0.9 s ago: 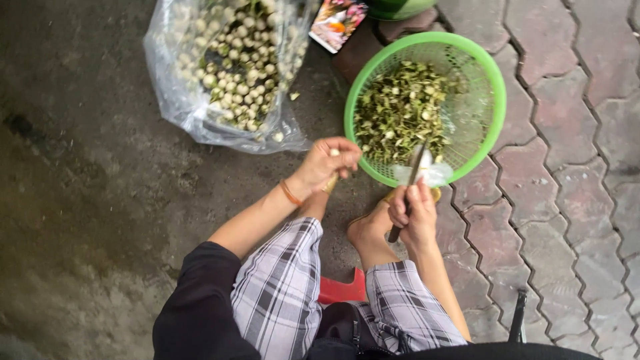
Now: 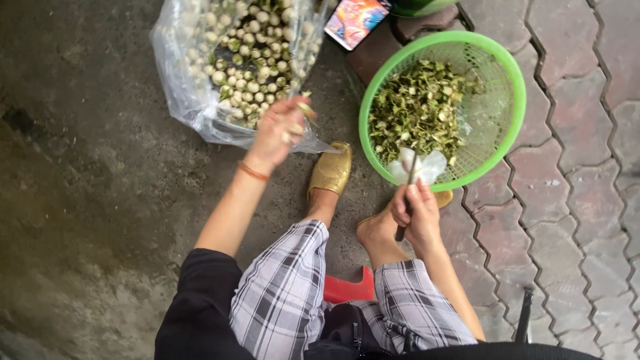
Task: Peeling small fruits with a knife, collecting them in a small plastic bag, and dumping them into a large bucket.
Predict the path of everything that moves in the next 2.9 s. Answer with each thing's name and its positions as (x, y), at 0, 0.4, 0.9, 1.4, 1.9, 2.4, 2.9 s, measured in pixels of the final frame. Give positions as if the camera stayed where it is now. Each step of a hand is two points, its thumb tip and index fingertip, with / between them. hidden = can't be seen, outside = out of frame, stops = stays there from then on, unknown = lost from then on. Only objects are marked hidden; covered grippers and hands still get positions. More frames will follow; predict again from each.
knife with dark handle: (408, 192) (403, 197) (397, 203) (446, 196) (416, 202) (414, 202) (387, 197)
small clear plastic bag: (420, 167) (418, 177) (431, 175) (437, 173) (433, 183) (432, 184) (413, 179)
handful of small white round fruits: (299, 118) (374, 178) (386, 192) (393, 194) (393, 180) (392, 186) (392, 171)
left hand: (304, 111)/(305, 100) (390, 188)/(388, 176) (408, 206)/(406, 191) (403, 199)/(408, 190) (410, 194)/(408, 178) (403, 170)/(407, 167) (395, 159)/(403, 159)
right hand: (413, 185)/(409, 180) (387, 203)/(383, 213) (395, 212)/(396, 210) (456, 196)/(438, 204) (417, 209)/(406, 204) (413, 209)/(403, 214) (386, 208)/(388, 219)

